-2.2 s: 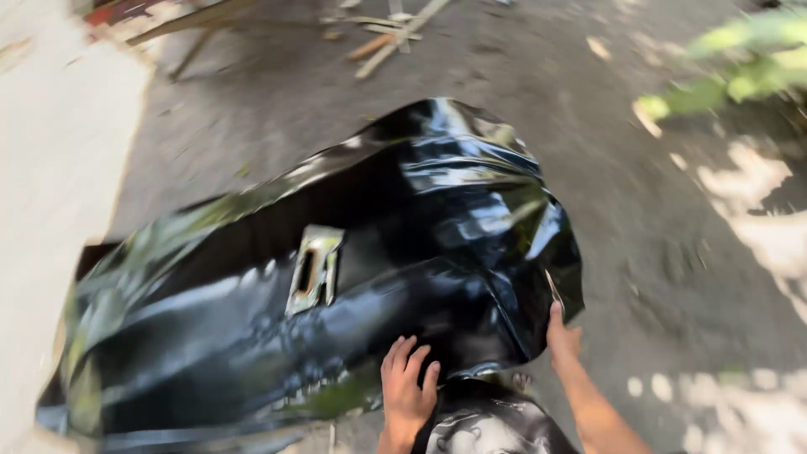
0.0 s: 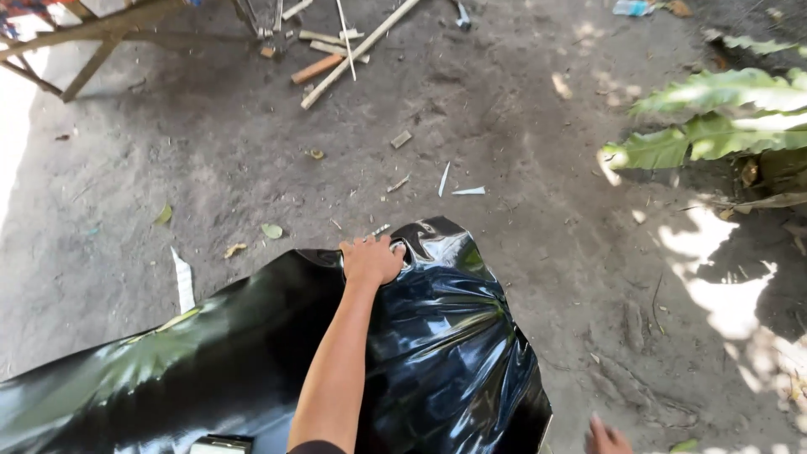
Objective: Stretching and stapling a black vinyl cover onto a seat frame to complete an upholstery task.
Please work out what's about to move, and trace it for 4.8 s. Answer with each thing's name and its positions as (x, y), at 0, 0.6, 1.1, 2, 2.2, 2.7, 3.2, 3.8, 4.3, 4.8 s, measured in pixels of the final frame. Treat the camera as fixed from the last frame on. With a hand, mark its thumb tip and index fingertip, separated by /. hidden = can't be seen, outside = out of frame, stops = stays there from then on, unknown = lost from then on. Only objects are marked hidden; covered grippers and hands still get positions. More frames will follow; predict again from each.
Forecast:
glossy black vinyl sheet: (303, 378) (336, 391) (317, 401) (374, 349) (369, 344) (389, 329) (399, 326) (401, 321) stops
left hand: (402, 245)/(387, 243) (414, 240)/(395, 237) (414, 243)/(395, 232) (446, 223)/(429, 234) (444, 224)/(425, 232) (443, 220)/(424, 231) (444, 219)/(428, 232) (447, 231)/(432, 237) stops
right hand: (582, 391)/(586, 398) (493, 291)/(496, 309) (471, 251)/(482, 252) (449, 215)/(458, 238) (447, 218)/(457, 238) (449, 223)/(456, 242) (456, 228)/(461, 246) (451, 223)/(459, 245) (456, 224)/(465, 246) (462, 223)/(469, 244)

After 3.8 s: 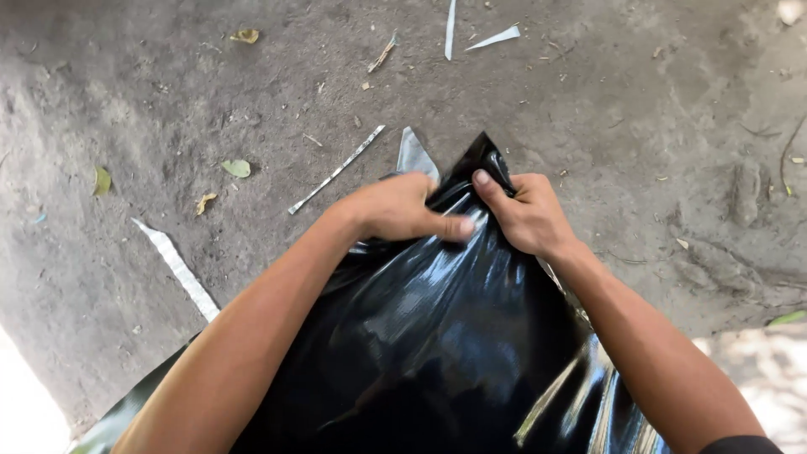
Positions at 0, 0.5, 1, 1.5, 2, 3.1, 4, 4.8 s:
glossy black vinyl sheet: (416, 353) (422, 349) (412, 354) (411, 358) (415, 358) (390, 373) (343, 370) (334, 436)
left hand: (472, 224)/(443, 225) (474, 206)/(452, 225) (470, 201)/(454, 216) (470, 200)/(452, 217) (467, 209)/(459, 219) (442, 180)/(412, 174) (470, 393)/(474, 323) outside
right hand: (476, 177)/(498, 218) (487, 171)/(508, 213) (498, 167)/(517, 210) (501, 167)/(513, 208) (513, 167)/(530, 210) (493, 168)/(515, 204) (493, 165)/(522, 200) (477, 185)/(490, 203)

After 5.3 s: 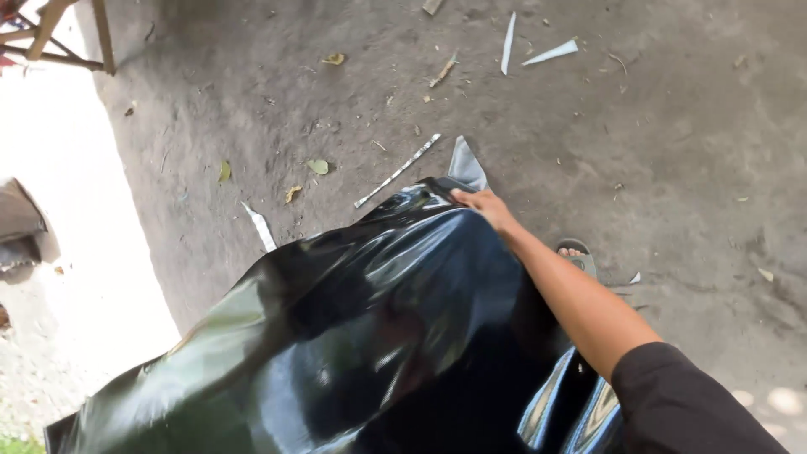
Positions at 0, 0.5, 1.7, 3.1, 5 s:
glossy black vinyl sheet: (359, 347) (420, 304) (472, 281) (481, 281) (296, 428)
metal staple gun: (245, 437) (250, 299) (511, 134) (515, 161) hidden
right hand: (457, 201)/(452, 203) (448, 202)/(458, 228) (455, 207)/(476, 232) (454, 206)/(478, 228) (585, 358)/(611, 330)

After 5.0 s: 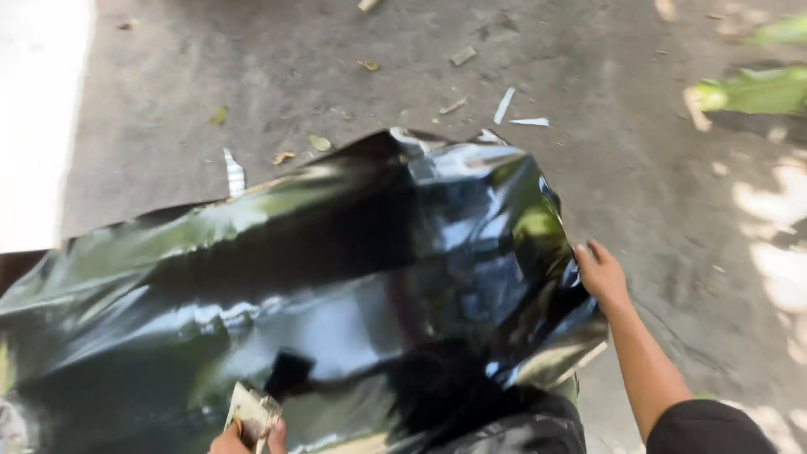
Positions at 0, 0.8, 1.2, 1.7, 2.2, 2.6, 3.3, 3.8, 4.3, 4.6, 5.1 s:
glossy black vinyl sheet: (309, 303) (342, 307) (375, 307) (473, 307) (507, 294) (510, 289) (475, 266) (480, 258) (461, 245) (461, 241) (470, 248)
metal staple gun: hidden (240, 369) (258, 368) hidden hidden hidden hidden hidden hidden hidden hidden
right hand: (574, 248)/(585, 244) (587, 370)/(577, 371) (611, 378)/(603, 384) (593, 390)/(598, 383) (620, 373)/(646, 379) (595, 334)/(598, 347) (634, 343)/(609, 365) (627, 336)/(604, 356) (618, 333)/(600, 351) (610, 330)/(598, 349) (606, 334)/(596, 353)

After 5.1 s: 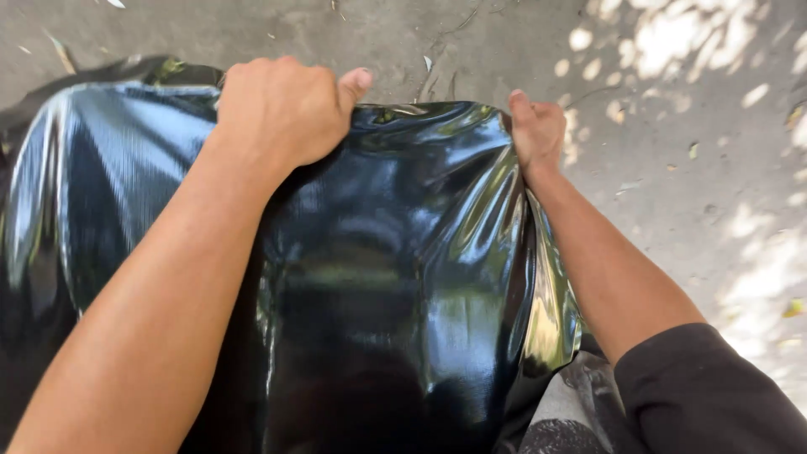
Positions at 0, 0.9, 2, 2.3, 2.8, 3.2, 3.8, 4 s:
glossy black vinyl sheet: (290, 277) (316, 288) (353, 281) (351, 275) (293, 289) (295, 313) (279, 291) (296, 299)
left hand: (366, 73)/(312, 110) (363, 95)/(338, 132) (357, 109)/(360, 125) (348, 115)/(363, 118) (346, 84)/(315, 86) (417, 161)/(392, 133) (228, 357)/(170, 306) (230, 360)/(192, 314)
right hand: (517, 93)/(534, 131) (550, 69)/(554, 109) (558, 53)/(561, 91) (530, 89)/(547, 105) (453, 122)/(480, 139) (437, 120)/(458, 141) (421, 136)/(439, 143) (433, 147)/(438, 144)

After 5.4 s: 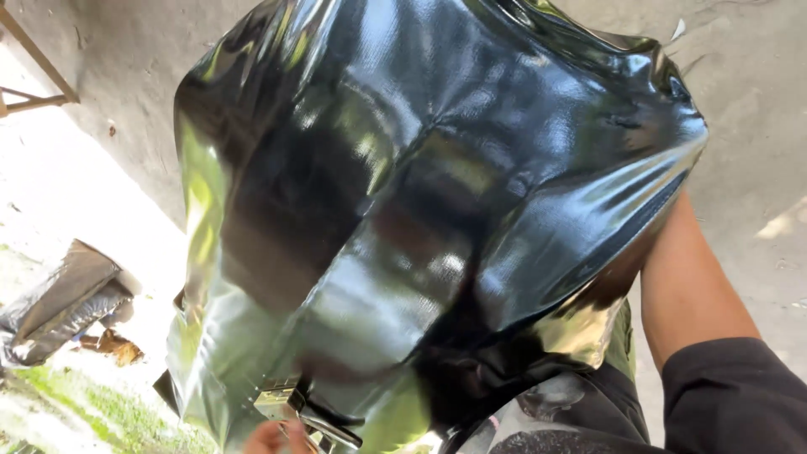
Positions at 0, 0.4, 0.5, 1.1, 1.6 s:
glossy black vinyl sheet: (397, 221) (385, 189) (383, 173) (468, 188) (496, 219)
metal staple gun: hidden hidden hidden (655, 101) outside
right hand: (429, 197)/(431, 189) (513, 131)/(513, 136) (547, 113)/(544, 122) (572, 94)/(552, 115) (555, 105)/(535, 120)

